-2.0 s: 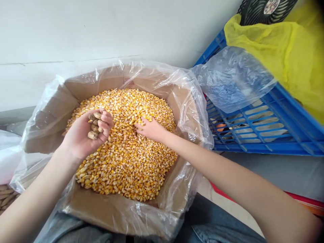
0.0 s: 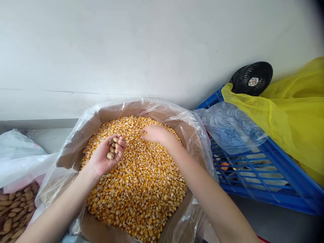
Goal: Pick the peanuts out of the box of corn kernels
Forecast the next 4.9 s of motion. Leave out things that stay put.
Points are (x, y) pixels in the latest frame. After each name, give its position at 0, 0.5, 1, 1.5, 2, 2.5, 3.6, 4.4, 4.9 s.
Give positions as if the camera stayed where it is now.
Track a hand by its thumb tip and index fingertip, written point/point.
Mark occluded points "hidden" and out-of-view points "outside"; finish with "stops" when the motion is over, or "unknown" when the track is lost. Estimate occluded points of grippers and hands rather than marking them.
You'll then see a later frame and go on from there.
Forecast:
handful of peanuts in shells: (113, 148) (106, 150) (92, 148) (78, 149) (75, 149) (77, 148) (77, 149) outside hidden
left hand: (119, 138)/(118, 137) (113, 140)/(111, 137) (101, 134)/(96, 132) (85, 134)/(80, 133) (83, 135)/(78, 133) (85, 133)/(82, 131) (82, 134)/(78, 132) outside outside
right hand: (141, 140)/(142, 136) (143, 166)/(146, 161) (89, 190)/(85, 184) (125, 184)/(123, 175) (148, 187)/(145, 176) (93, 162)/(91, 156) (145, 156)/(143, 149) (147, 171)/(137, 158) (144, 177)/(132, 171)

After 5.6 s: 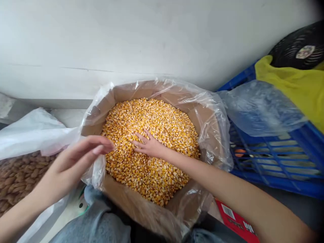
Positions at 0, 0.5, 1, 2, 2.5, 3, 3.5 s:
left hand: (102, 153)/(110, 145) (143, 196)/(139, 198) (145, 181)/(145, 184) (113, 160)/(119, 171) (126, 154)/(129, 166) (144, 136)/(149, 144) (122, 145)/(130, 149)
right hand: (143, 150)/(135, 151) (167, 181)/(160, 175) (157, 180)/(152, 173) (130, 188)/(127, 183) (128, 178)/(122, 172) (146, 153)/(146, 152) (139, 172)/(135, 165)

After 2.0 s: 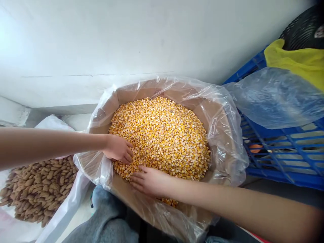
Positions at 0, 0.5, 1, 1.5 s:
left hand: (120, 160)/(126, 172) (132, 154)/(135, 166) (148, 136)/(155, 143) (127, 145)/(135, 149)
right hand: (138, 188)/(134, 183) (135, 179)/(129, 173) (152, 152)/(151, 152) (146, 171)/(142, 165)

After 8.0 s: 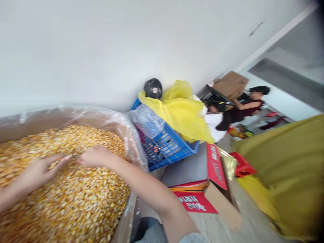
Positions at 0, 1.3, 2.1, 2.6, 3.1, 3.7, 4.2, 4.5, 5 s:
right hand: (77, 163)/(84, 164) outside (69, 161)/(75, 159) outside outside outside outside (46, 192)/(49, 191) (82, 154)/(75, 155)

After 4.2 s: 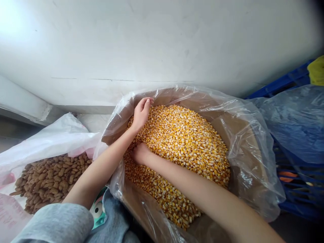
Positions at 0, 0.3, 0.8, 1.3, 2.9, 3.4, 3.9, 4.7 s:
left hand: (149, 100)/(154, 101) (150, 101)/(155, 101) (154, 103)/(158, 103) (156, 104)/(160, 104) (138, 131)/(131, 131) (140, 131)/(135, 132) (158, 127)/(159, 125) (136, 149)/(130, 149)
right hand: (135, 156)/(137, 159) (160, 148)/(159, 147) (189, 132)/(181, 130) (202, 126)/(195, 126) (236, 130)/(225, 129) (234, 125)/(225, 123) (232, 128)/(223, 124) (242, 126)/(234, 122)

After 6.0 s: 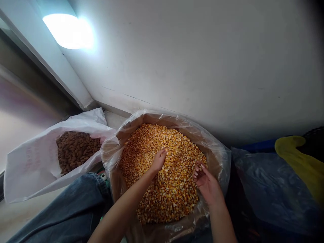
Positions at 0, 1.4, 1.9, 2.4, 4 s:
right hand: (201, 167)/(199, 163) (202, 163)/(199, 159) (203, 163)/(201, 160) (207, 163)/(206, 159) (182, 153)/(183, 146)

